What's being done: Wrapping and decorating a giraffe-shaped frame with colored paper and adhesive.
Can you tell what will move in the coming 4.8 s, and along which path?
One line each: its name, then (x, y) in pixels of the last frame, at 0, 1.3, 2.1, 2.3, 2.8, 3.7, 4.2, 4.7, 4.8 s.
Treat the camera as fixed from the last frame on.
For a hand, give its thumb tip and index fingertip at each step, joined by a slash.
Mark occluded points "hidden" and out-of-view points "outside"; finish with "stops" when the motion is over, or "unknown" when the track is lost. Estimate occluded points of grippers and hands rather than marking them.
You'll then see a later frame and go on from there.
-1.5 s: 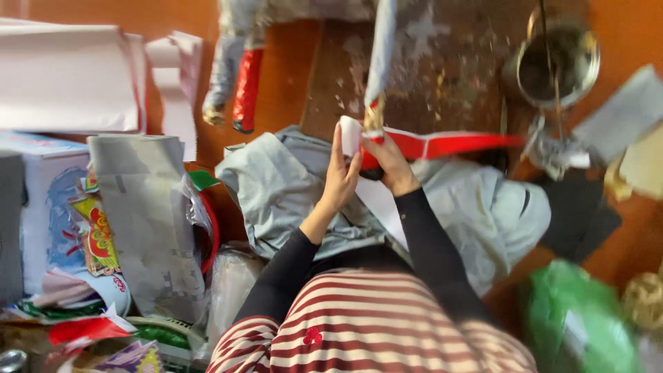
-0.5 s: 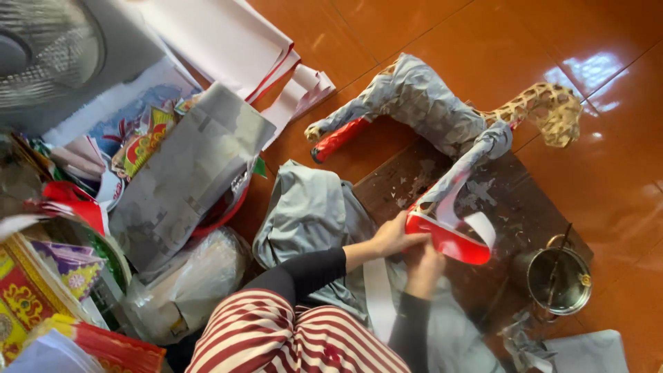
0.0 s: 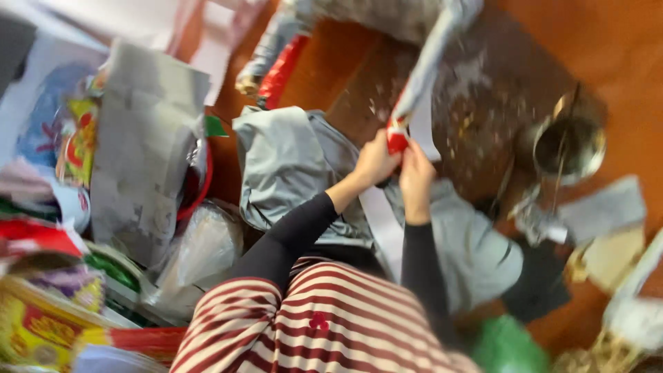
paper-covered woven giraffe frame: (378, 16) (399, 22) (400, 24) (401, 22) (402, 14) (400, 16) (404, 7) (414, 5) (399, 5)
red paper strip with white back: (406, 135) (457, 147) (392, 129) (392, 126) (456, 57) (439, 123) (407, 118) (470, 63) (464, 81)
left hand: (400, 150)/(387, 138) (431, 136)/(439, 99) (411, 157)/(399, 110) (405, 162)/(396, 109) (460, 96)/(489, 63) (409, 139)/(405, 110) (420, 154)/(409, 96) (454, 71)/(471, 23) (453, 98)/(475, 40)
right hand: (408, 148)/(405, 142) (420, 142)/(416, 138) (409, 117)/(397, 118) (413, 116)/(400, 115) (399, 124)/(422, 117) (408, 109)/(415, 115) (415, 105)/(409, 98) (416, 107)/(434, 99) (432, 103)/(430, 106)

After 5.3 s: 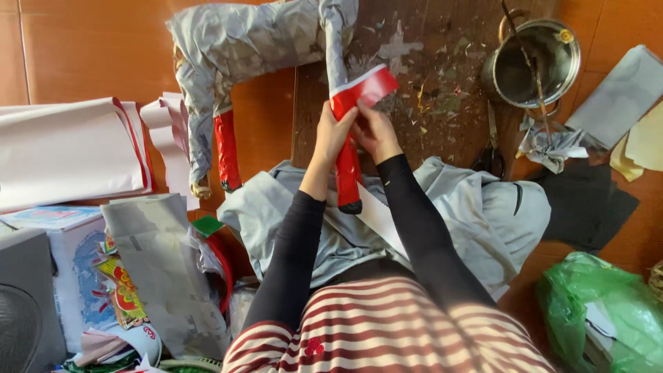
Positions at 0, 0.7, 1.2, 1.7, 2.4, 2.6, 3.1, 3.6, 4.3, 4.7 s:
paper-covered woven giraffe frame: (259, 39) (255, 36) (254, 36) (249, 46) (245, 55) (238, 57) (254, 54) (246, 25) (236, 25) (238, 38)
red paper strip with white back: (357, 91) (325, 95) (337, 134) (333, 148) (332, 145) (331, 148) (335, 151) (335, 125) (329, 121) (332, 136)
wooden glue stick: (540, 91) (540, 91) (540, 91) (540, 103) (434, 105) (353, 131) (358, 96) (453, 97) (598, 98) (598, 98)
left hand: (354, 108)/(343, 104) (355, 128)/(311, 89) (322, 90)/(307, 60) (327, 83)/(324, 69) (307, 95)/(309, 73) (300, 94)/(305, 76) (316, 113)/(311, 77) (332, 79)/(318, 43) (318, 76)/(315, 69) (337, 92)/(326, 82)
right hand: (364, 102)/(358, 101) (333, 76)/(327, 78) (419, 90)/(421, 82) (535, 135)/(535, 125) (444, 134)/(431, 134) (374, 146)/(369, 134) (380, 125)/(376, 113) (483, 108)/(472, 102) (339, 82)/(341, 87) (352, 89)/(353, 86)

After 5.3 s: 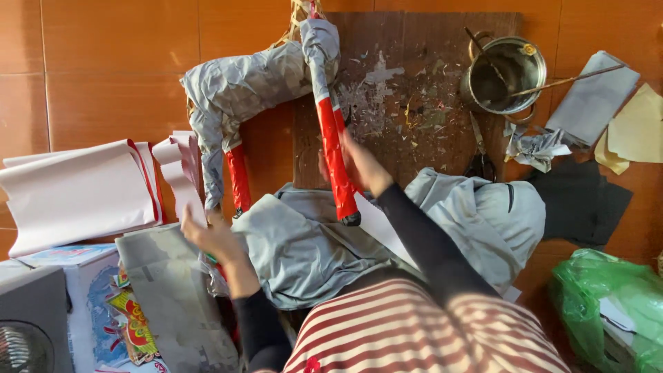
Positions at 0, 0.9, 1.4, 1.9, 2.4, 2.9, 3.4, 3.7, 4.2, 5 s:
paper-covered woven giraffe frame: (257, 81) (305, 89) (375, 64) stops
red paper strip with white back: (335, 155) (470, 118) stops
black paper square: hidden hidden hidden hidden hidden (592, 201) (420, 189) (378, 193) (387, 188) (418, 186)
left hand: (203, 207)/(187, 207) (325, 187)/(325, 180) (377, 254)/(377, 259) (371, 232)/(375, 235) (376, 225)/(380, 225) (373, 223)/(377, 222) (398, 221)/(400, 212) (362, 206)/(373, 205) (371, 209)/(377, 200) (361, 191)/(358, 191)
right hand: (347, 131)/(322, 151) (548, 172)/(547, 178) (551, 208)/(552, 208) (550, 197)/(553, 199) (540, 197)/(552, 203) (583, 205)/(584, 204) (396, 217)/(396, 209) (378, 223)/(376, 217) (376, 216)/(391, 217) (380, 196)/(383, 200)

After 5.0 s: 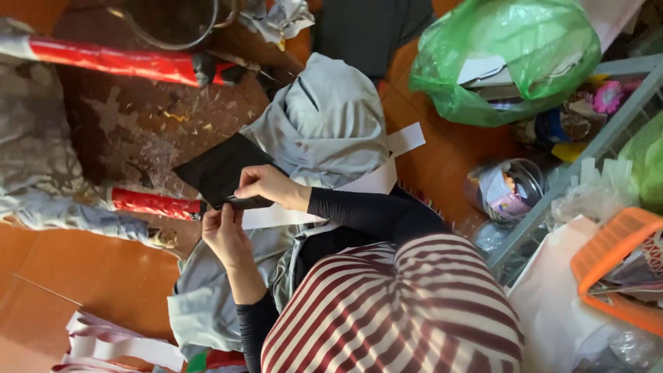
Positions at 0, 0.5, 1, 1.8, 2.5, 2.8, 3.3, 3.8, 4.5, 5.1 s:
black paper square: (226, 171) (235, 158) (204, 162) (215, 145) stops
black paper square: hidden hidden (249, 92) (364, 23) stops
white paper sheet: hidden hidden hidden hidden (495, 64) (490, 66) (516, 30) (475, 34) (438, 28) (398, 4)
left hand: (226, 206)/(223, 210) (242, 193)/(236, 189) (210, 204)/(210, 201) (235, 201)/(237, 194) (240, 207)/(242, 201) (241, 207)/(243, 201) (242, 210)/(243, 204) (264, 189)/(262, 179) (269, 193)/(267, 182) (269, 194)/(269, 182)
right hand: (235, 196)/(244, 195) (238, 193)/(247, 186) (311, 95)/(316, 86) (492, 85)/(493, 83) (493, 78)/(495, 72) (484, 81)/(483, 78) (555, 11)/(565, 14) (488, 0)/(494, 0) outside (445, 8)/(441, 4)

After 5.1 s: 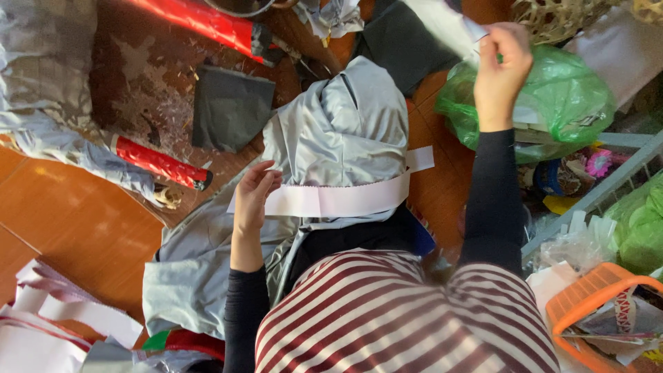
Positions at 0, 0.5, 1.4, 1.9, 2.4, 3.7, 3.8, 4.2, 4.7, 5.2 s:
black paper square: (232, 109) (232, 109) (232, 109) (232, 109) (232, 109) (232, 109) (282, 53) (292, 80) (300, 71) (302, 106)
white paper sheet: (445, 23) (256, 121) (248, 150) (252, 126) (254, 121) (243, 85) (245, 80) (246, 81) (251, 88) (254, 85)
left hand: (271, 174)/(273, 162) (253, 163)/(258, 152) (249, 193)/(250, 181) (264, 181)/(258, 167) (272, 174)/(262, 162) (265, 137)/(261, 133) (269, 128)/(264, 126) (270, 124)/(263, 118) (258, 130)/(268, 120) (274, 140)/(291, 135)
right hand: (486, 39)/(484, 34) (291, 171)/(277, 171) (277, 125)/(277, 125) (291, 108)/(296, 110) (299, 99)/(312, 109) (286, 48)/(294, 60) (287, 57)/(296, 64) (285, 71)/(297, 81) (295, 85)/(304, 85) (296, 73)/(296, 69)

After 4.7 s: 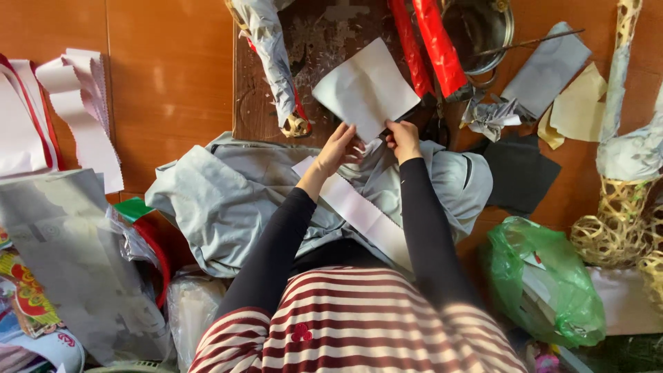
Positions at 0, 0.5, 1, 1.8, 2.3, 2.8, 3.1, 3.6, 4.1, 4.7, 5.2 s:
black paper square: (406, 116) (375, 140) (315, 176) (287, 139) (287, 152) (287, 161) (284, 148) (276, 116) (596, 157) hidden hidden
white paper sheet: (366, 90) (372, 91) (335, 120) (341, 148) (315, 126) (317, 110) (321, 96) (300, 90) (419, 118) (543, 182) (530, 185)
left hand: (353, 125)/(360, 124) (352, 142)/(362, 149) (296, 138)/(303, 134) (293, 145)/(291, 127) (290, 143)/(288, 128) (283, 124)/(296, 117) (285, 111)/(303, 107) (280, 117)/(300, 101) (292, 128)/(306, 123) (295, 141)/(299, 137) (291, 143)/(298, 145)
right hand: (387, 118)/(391, 124) (400, 113)/(401, 111) (367, 138)/(372, 116) (382, 104)/(368, 104) (364, 122)/(363, 113) (351, 112)/(356, 80) (331, 150)/(313, 130) (299, 111)/(305, 106) (502, 141)/(504, 151) (514, 177)/(541, 172) (524, 266)/(507, 269)

